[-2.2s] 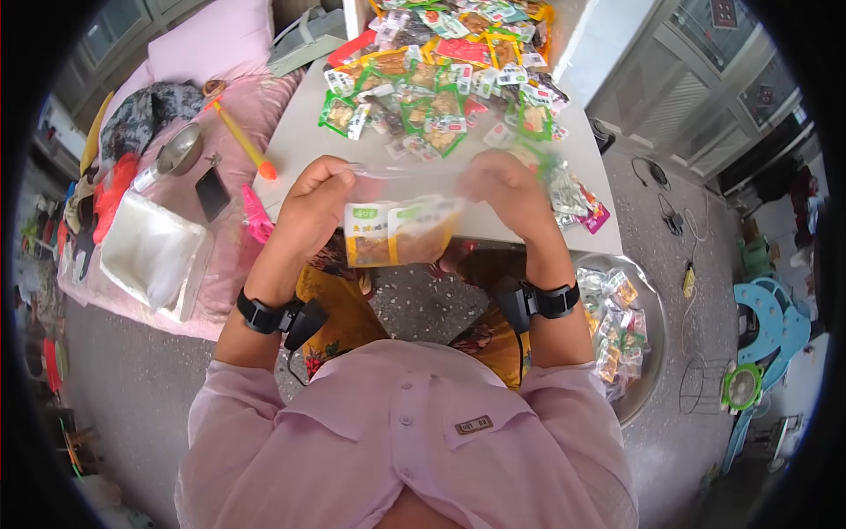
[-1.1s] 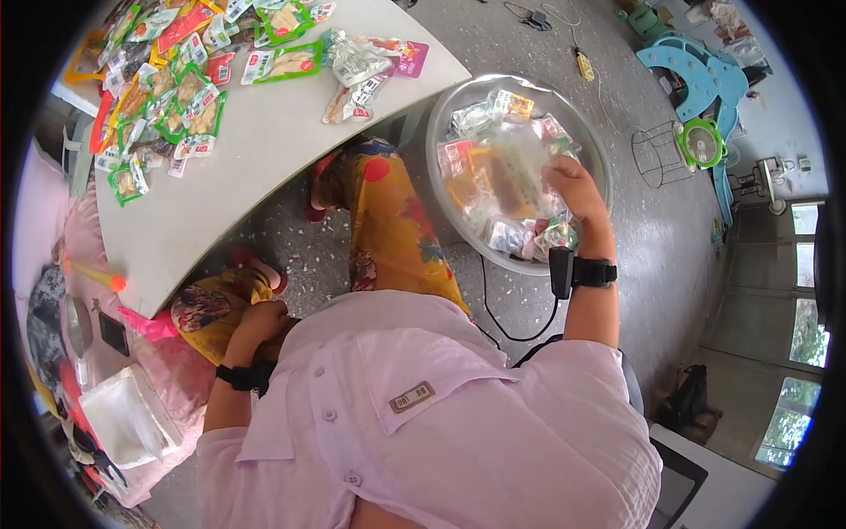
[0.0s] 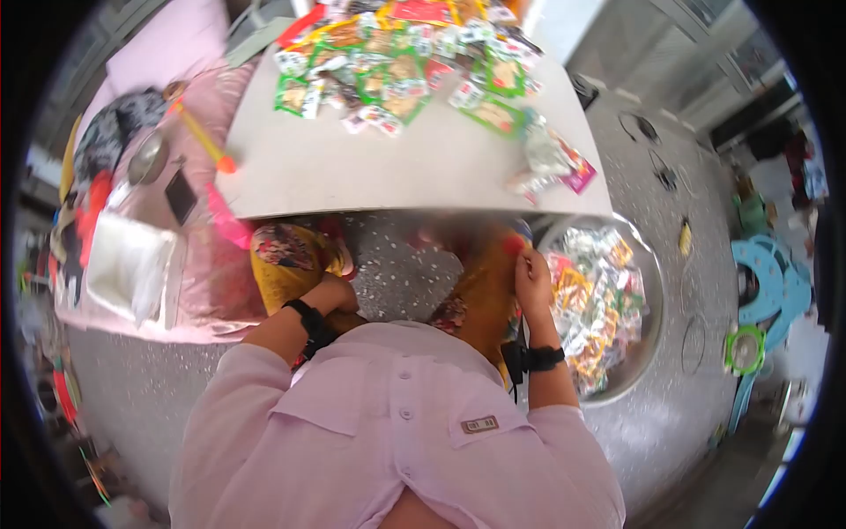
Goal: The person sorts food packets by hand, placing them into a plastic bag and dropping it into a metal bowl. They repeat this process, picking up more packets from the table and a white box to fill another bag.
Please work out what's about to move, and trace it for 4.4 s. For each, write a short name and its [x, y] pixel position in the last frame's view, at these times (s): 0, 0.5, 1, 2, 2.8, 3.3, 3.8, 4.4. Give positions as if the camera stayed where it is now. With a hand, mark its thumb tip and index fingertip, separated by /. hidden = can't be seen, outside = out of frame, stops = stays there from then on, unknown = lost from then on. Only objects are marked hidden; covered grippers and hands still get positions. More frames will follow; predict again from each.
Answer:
clear zip plastic bag: hidden hidden hidden [154, 267] [296, 196] [283, 187] [261, 158] [278, 168]
green snack packet with white label: [397, 104] [397, 104] [397, 104] [397, 104] [397, 104] [397, 104] [397, 104] [409, 86]
left hand: [355, 309]/[341, 302] [324, 264]/[321, 260] [146, 275]/[140, 272] [149, 257]/[153, 263] [345, 206]/[346, 207] [318, 197]/[315, 190] [302, 178]/[297, 175] [332, 175]/[330, 173]
right hand: [522, 261]/[522, 255] [495, 255]/[492, 250] [494, 253]/[492, 248] [490, 250]/[489, 243] [349, 188]/[343, 195] [342, 173]/[339, 179] [349, 145]/[350, 136] [417, 113]/[414, 107]

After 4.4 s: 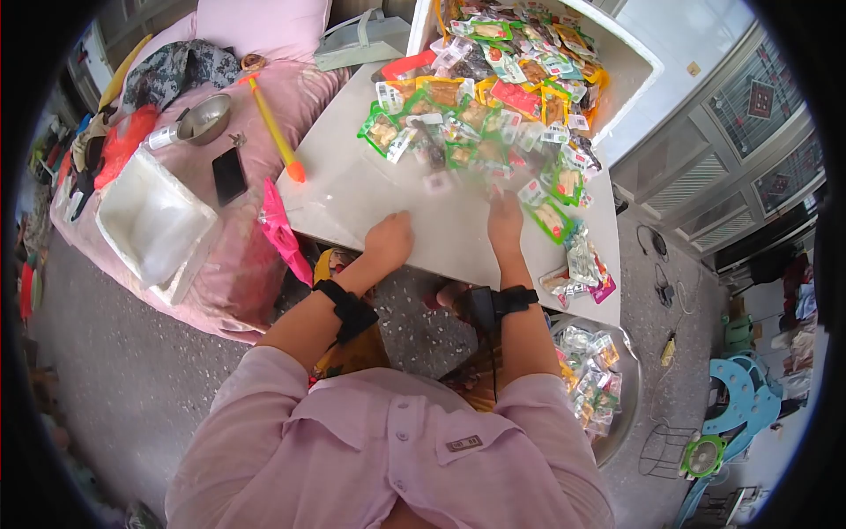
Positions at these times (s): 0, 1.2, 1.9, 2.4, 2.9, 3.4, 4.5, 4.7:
clear zip plastic bag: [357, 201] [372, 213] [380, 213] stops
green snack packet with white label: [497, 172] [451, 240] [375, 210] stops
green snack packet with white label: [473, 155] [473, 155] [473, 155] [473, 155] [473, 155] [473, 155] [483, 178] [484, 183]
left hand: [406, 228]/[404, 225] [432, 235]/[429, 230] [428, 223]/[425, 224] [430, 226]/[427, 227] [426, 233]/[422, 232] [421, 241]/[418, 237] [421, 248]/[418, 246] [421, 249]/[418, 247]
right hand: [496, 200]/[494, 193] [459, 241]/[455, 230] [471, 230]/[468, 227] [358, 343]/[311, 337] [355, 367]/[323, 364] [484, 208]/[488, 202] [480, 199]/[503, 196] [476, 206]/[493, 194]

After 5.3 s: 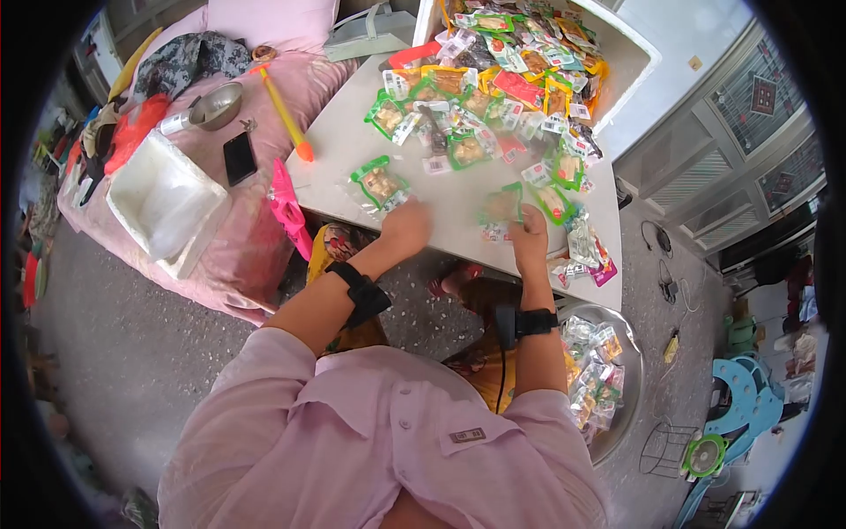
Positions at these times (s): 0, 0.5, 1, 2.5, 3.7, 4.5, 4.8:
clear zip plastic bag: [383, 186] [386, 191] [387, 189] [403, 195] [406, 176] stops
green snack packet with white label: [501, 212] [466, 241] [469, 230] [414, 197] [402, 167] stops
green snack packet with white label: [469, 147] [469, 147] [469, 147] [469, 147] [469, 147] [472, 156] [499, 197]
left hand: [425, 218]/[423, 217] [427, 221]/[428, 217] [423, 208]/[423, 209] [434, 234]/[434, 231] [427, 217]/[427, 210] stops
right hand: [512, 223]/[517, 208] [487, 253]/[484, 228] [486, 245]/[486, 217] [438, 235]/[435, 227] [485, 181]/[487, 177] [474, 175]/[478, 157] [507, 186]/[504, 179]

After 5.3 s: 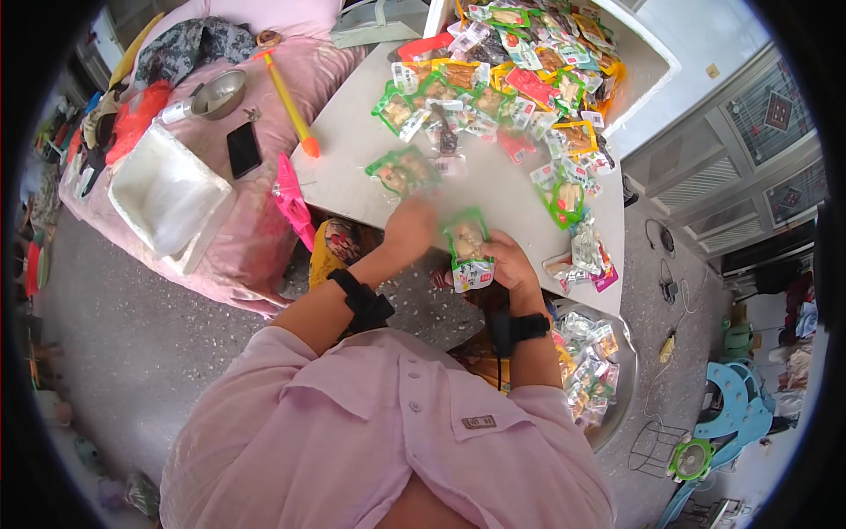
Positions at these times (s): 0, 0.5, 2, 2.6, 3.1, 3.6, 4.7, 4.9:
clear zip plastic bag: [408, 183] [412, 191] [404, 196] [402, 196] [408, 196] [410, 204] [452, 223] [451, 225]
green snack packet with white label: [468, 250] [441, 238] [407, 196] [404, 192] [408, 191] [409, 193] [453, 238] [452, 242]
left hand: [432, 216]/[433, 214] [445, 238]/[444, 234] [433, 243]/[434, 237] [426, 247]/[426, 245] [427, 256]/[429, 249] [413, 273]/[422, 245] [433, 188]/[443, 185] [431, 193]/[443, 191]
right hand: [482, 247]/[471, 236] [453, 232]/[446, 226] [429, 227]/[419, 221] [415, 218]/[406, 212] [404, 213]/[402, 204] [445, 256]/[446, 248] [486, 208]/[480, 206] [482, 234]/[478, 233]

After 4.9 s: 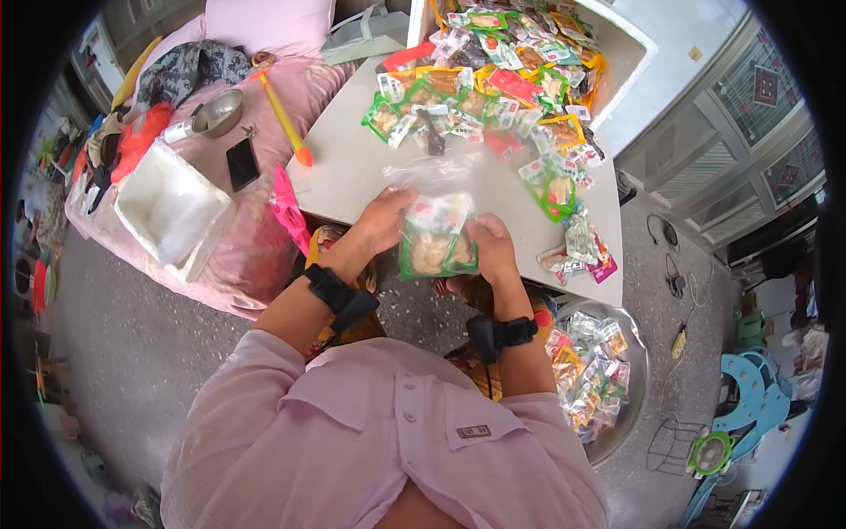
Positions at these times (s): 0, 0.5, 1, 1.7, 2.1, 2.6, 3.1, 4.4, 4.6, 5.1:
clear zip plastic bag: [436, 220] [439, 231] [441, 259] [471, 307] [491, 344] [622, 388] [618, 428] hidden hidden hidden
green snack packet with white label: [439, 237] [438, 252] [432, 277] hidden hidden hidden hidden hidden hidden hidden
left hand: [413, 188]/[426, 186] [416, 231]/[438, 215] [418, 256]/[427, 240] [429, 283]/[439, 280] [476, 317]/[477, 313] [477, 298]/[480, 299] [421, 283]/[422, 283] [205, 202]/[199, 190] [184, 224]/[179, 218] [193, 206]/[193, 209]
right hand: [469, 227]/[466, 227] [475, 230]/[472, 234] [483, 255]/[477, 247] [520, 319]/[518, 318] [523, 356]/[526, 347] [630, 393]/[631, 391] [630, 442]/[631, 441] [509, 302]/[513, 295] stops

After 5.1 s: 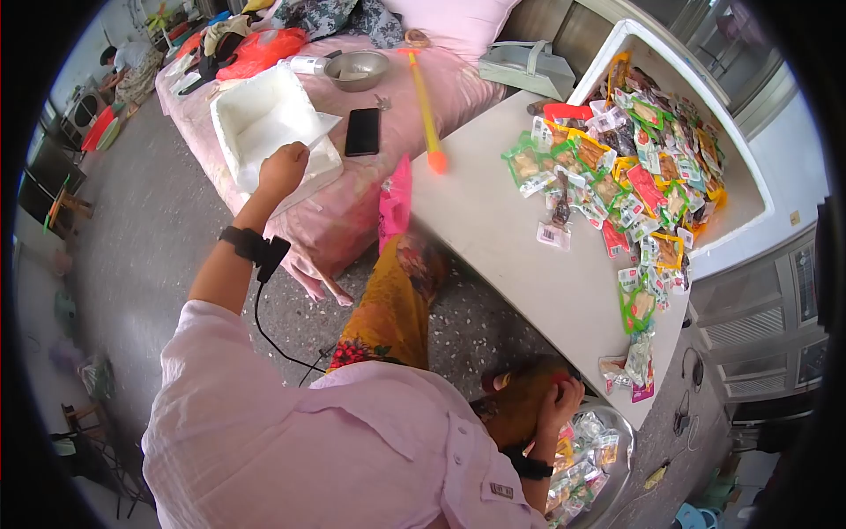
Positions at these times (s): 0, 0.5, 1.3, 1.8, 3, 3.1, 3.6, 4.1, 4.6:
clear zip plastic bag: [307, 134] [465, 211] [489, 265] [488, 263] [483, 243] [485, 235] [504, 228] stops
long green snack packet: [632, 302] [632, 302] [632, 302] [632, 302] hidden hidden [632, 298] [585, 275] [565, 300]
bright green snack packet: [641, 303] [641, 303] [641, 303] [641, 303] hidden hidden [644, 300] [591, 279] [575, 300]
left hand: [305, 151]/[302, 153] [480, 268]/[479, 264] [508, 302]/[509, 305] [506, 298]/[505, 297] [510, 260]/[517, 255] [507, 258]/[509, 252] [508, 264]/[513, 260] stops
right hand: [556, 387]/[563, 384] [528, 323]/[531, 314] [521, 295]/[515, 291] [520, 295]/[516, 293] [521, 270]/[515, 270] [520, 269]/[515, 269] [639, 288]/[652, 290] [571, 290]/[592, 285] [584, 283]/[603, 263]

